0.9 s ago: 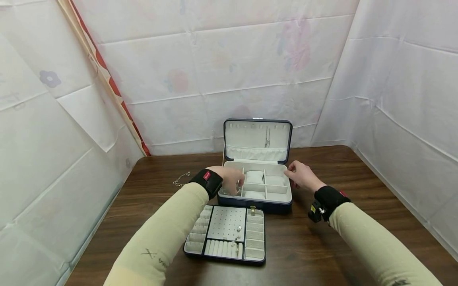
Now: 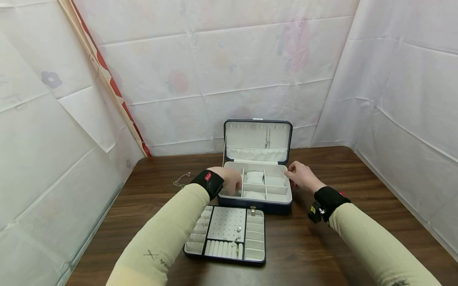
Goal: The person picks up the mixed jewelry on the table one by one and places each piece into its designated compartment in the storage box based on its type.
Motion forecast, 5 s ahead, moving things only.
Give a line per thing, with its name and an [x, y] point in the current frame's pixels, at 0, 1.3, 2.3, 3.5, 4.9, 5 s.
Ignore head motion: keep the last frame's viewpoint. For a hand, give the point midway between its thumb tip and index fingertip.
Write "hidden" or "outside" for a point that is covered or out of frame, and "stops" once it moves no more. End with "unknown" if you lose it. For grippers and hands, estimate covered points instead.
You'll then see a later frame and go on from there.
left hand: [228, 192] [213, 179] [184, 175] [175, 185] [175, 188] [175, 189]

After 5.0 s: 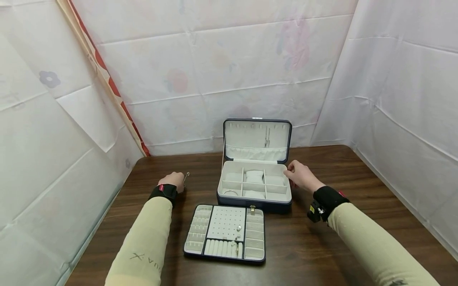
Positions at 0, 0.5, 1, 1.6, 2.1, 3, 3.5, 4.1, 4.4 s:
thin silver chain necklace: [185, 178] [184, 179] [186, 176] hidden hidden [213, 168] [219, 167] stops
left hand: [174, 189] [174, 191] [177, 182] [184, 166] [192, 158] [201, 155] [205, 154] [211, 153] [214, 153]

